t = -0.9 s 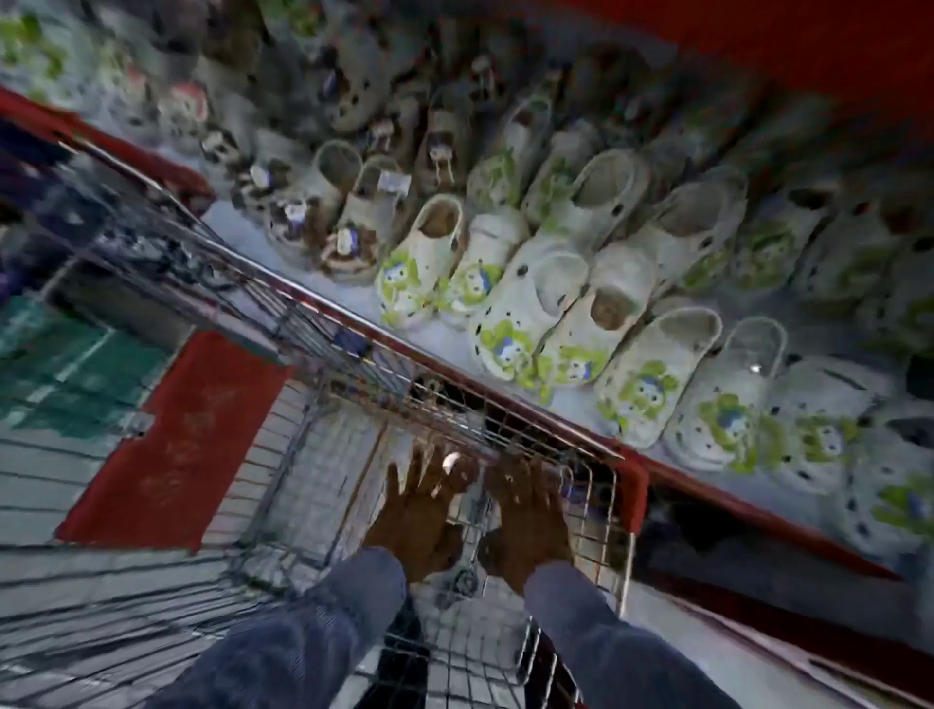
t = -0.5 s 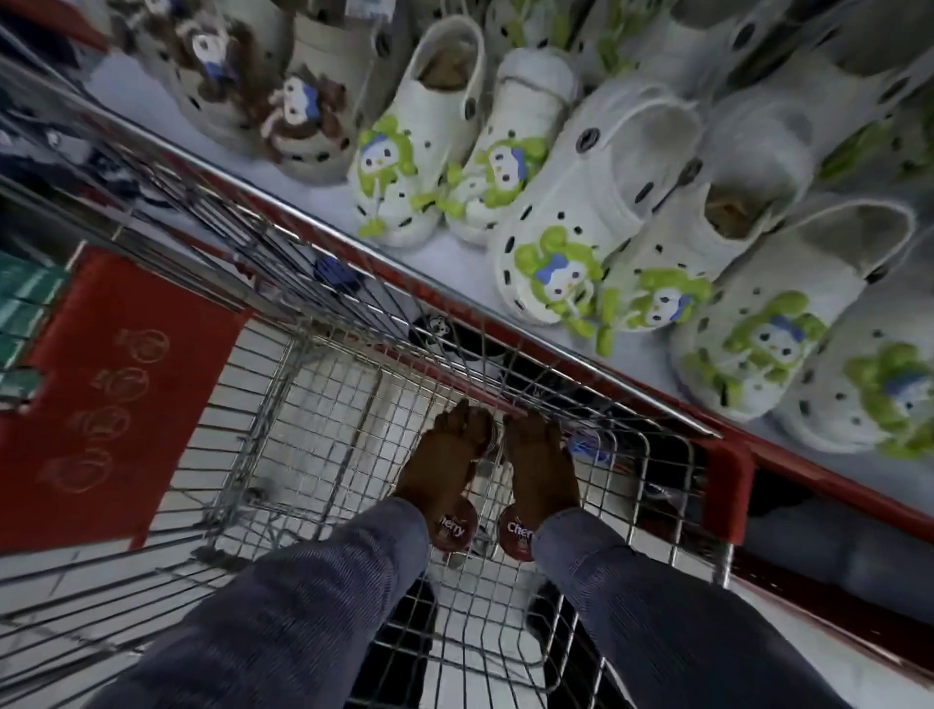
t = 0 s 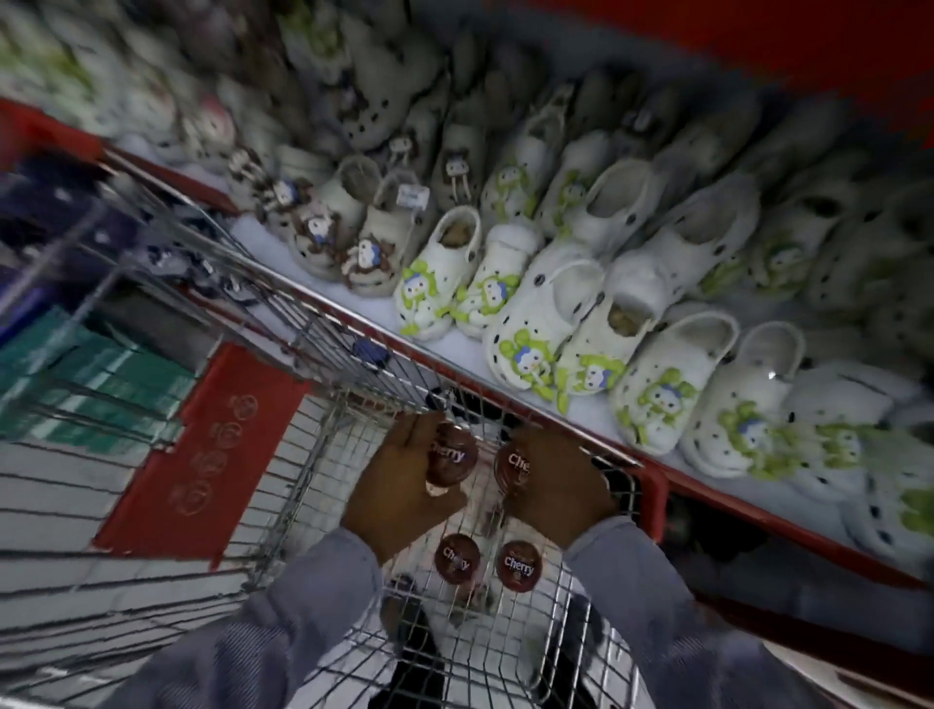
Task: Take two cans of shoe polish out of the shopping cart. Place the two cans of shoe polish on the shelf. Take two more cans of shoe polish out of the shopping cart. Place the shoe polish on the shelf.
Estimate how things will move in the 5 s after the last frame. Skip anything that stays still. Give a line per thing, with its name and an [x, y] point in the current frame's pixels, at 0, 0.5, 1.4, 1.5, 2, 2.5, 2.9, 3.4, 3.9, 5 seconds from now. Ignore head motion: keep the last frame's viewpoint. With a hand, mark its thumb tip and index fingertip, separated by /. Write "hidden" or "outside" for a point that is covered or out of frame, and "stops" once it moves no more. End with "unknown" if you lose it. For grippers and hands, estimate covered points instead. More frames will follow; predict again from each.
round dark red Cherry shoe polish tin: [450, 456] outside outside outside outside outside outside outside outside outside
round dark red Cherry shoe polish tin: [517, 466] outside outside outside outside outside outside outside outside outside
round dark red Cherry shoe polish tin: [458, 558] hidden hidden hidden hidden hidden hidden [455, 432] outside outside
round dark red Cherry shoe polish tin: [518, 564] hidden hidden hidden hidden hidden hidden [547, 430] outside outside
left hand: [463, 494]/[450, 417] [685, 156]/outside outside outside [677, 190]/outside [470, 570]/[480, 518] [458, 579]/[463, 553] [473, 485]/[459, 431] outside outside
right hand: [509, 500]/[504, 441] [849, 193]/outside outside outside [796, 212]/outside [512, 557]/[519, 504] [502, 587]/[511, 531] [519, 483]/[558, 410] outside outside

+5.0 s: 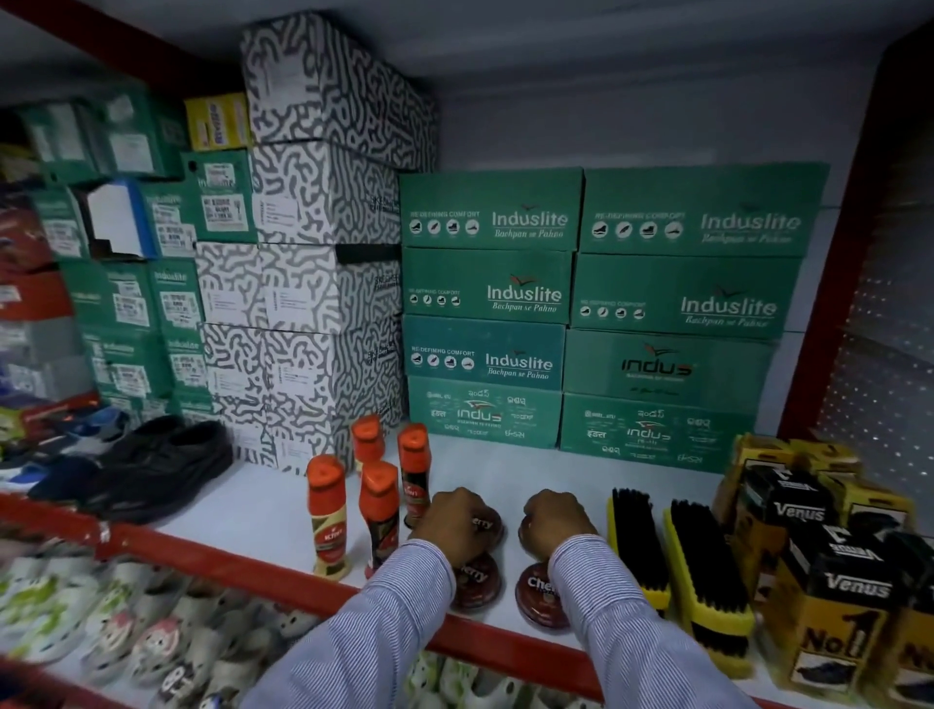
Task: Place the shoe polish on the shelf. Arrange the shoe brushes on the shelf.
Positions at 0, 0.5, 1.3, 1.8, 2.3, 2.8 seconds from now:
round dark red Cherry shoe polish tin: [546, 594] [546, 594] [530, 592] stops
yellow shoe brush with black bristles: [638, 545] [638, 545] [638, 545] [629, 565] [630, 568] [651, 607]
yellow shoe brush with black bristles: [708, 577] [708, 577] [708, 577] [702, 581] [710, 583] [754, 608]
left hand: [497, 529]/[500, 521] [492, 529]/[491, 511] [487, 575]/[484, 553] [660, 599]/[664, 559] [668, 608]/[666, 569] [741, 562]/[754, 511]
right hand: [531, 529]/[531, 519] [536, 526]/[538, 520] [538, 579]/[539, 557] [709, 586]/[684, 537] [724, 593]/[687, 559] [832, 547]/[799, 475]

